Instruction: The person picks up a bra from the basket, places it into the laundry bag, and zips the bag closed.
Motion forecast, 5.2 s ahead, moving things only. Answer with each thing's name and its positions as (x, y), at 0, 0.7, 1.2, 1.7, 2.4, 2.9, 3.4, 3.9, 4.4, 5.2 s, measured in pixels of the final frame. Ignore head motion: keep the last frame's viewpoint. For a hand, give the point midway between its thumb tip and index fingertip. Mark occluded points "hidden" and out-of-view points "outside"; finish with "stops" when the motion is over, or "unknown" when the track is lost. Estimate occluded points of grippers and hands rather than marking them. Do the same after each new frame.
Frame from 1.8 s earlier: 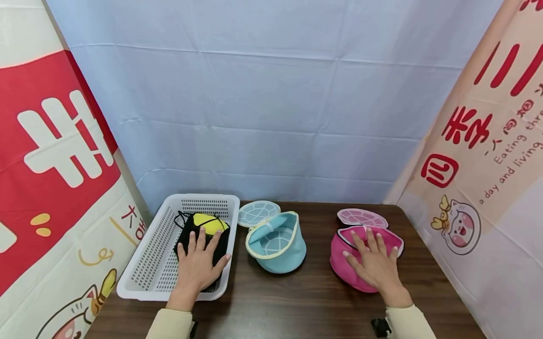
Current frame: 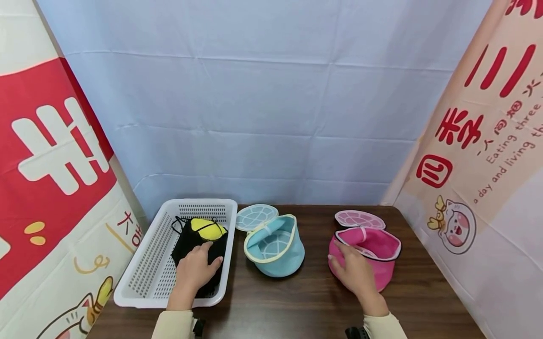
left hand: (221, 250) (210, 248) (204, 247) (196, 249) (193, 248) (195, 247) (195, 245) (194, 251) stops
right hand: (338, 248) (319, 242) (311, 236) (307, 231) (303, 223) (301, 224) (299, 230) (301, 233) stops

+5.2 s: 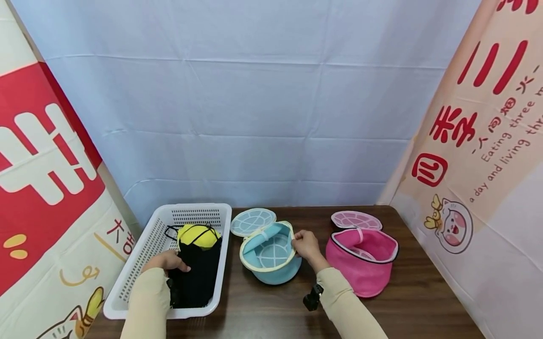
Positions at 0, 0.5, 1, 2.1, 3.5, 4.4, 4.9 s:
black bra: (196, 271) (194, 272) (189, 272) (199, 244) (217, 226) (240, 227) (255, 227)
left hand: (189, 261) (187, 261) (184, 258) (186, 234) (209, 224) (233, 227) (246, 228)

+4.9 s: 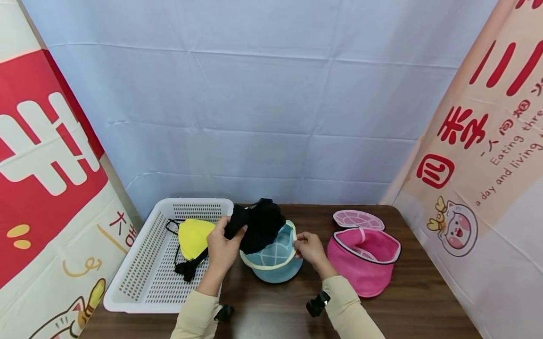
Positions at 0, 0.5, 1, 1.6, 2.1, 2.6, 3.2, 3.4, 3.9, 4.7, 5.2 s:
black bra: (258, 224) (269, 232) (273, 239) (274, 242) (276, 240) (276, 240) stops
left hand: (249, 225) (260, 233) (265, 242) (265, 246) (267, 247) (273, 243) (276, 245) (279, 248) (285, 247) (286, 253) (289, 257)

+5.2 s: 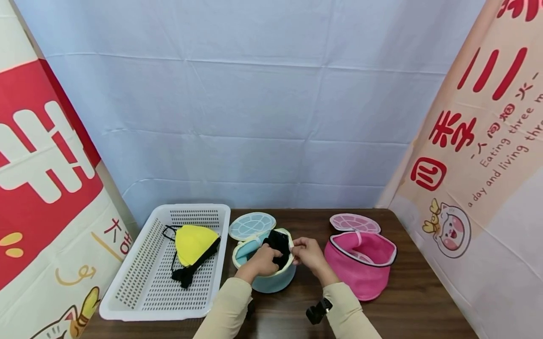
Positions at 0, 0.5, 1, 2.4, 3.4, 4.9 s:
left hand: (286, 262) (288, 264) (291, 266) (274, 252) (252, 253) (251, 248)

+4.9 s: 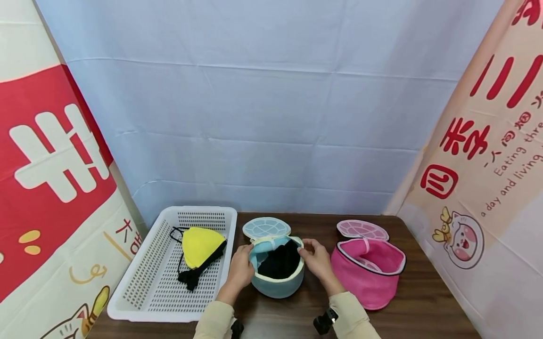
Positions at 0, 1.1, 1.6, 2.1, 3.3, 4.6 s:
right hand: (306, 244) (300, 229) (294, 229) (293, 231) (299, 217) (309, 224)

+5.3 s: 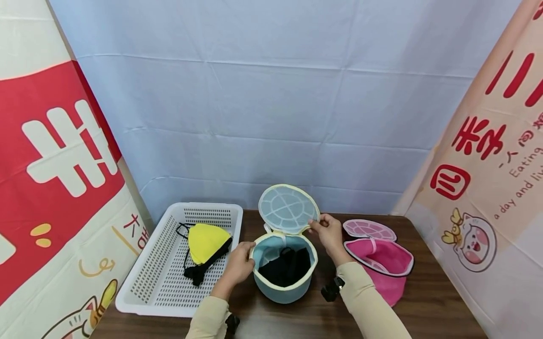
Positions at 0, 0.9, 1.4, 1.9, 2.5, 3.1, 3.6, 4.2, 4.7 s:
right hand: (317, 221) (318, 227) (315, 233) (317, 234) (317, 240) (320, 239) (317, 243) (320, 238) (315, 236)

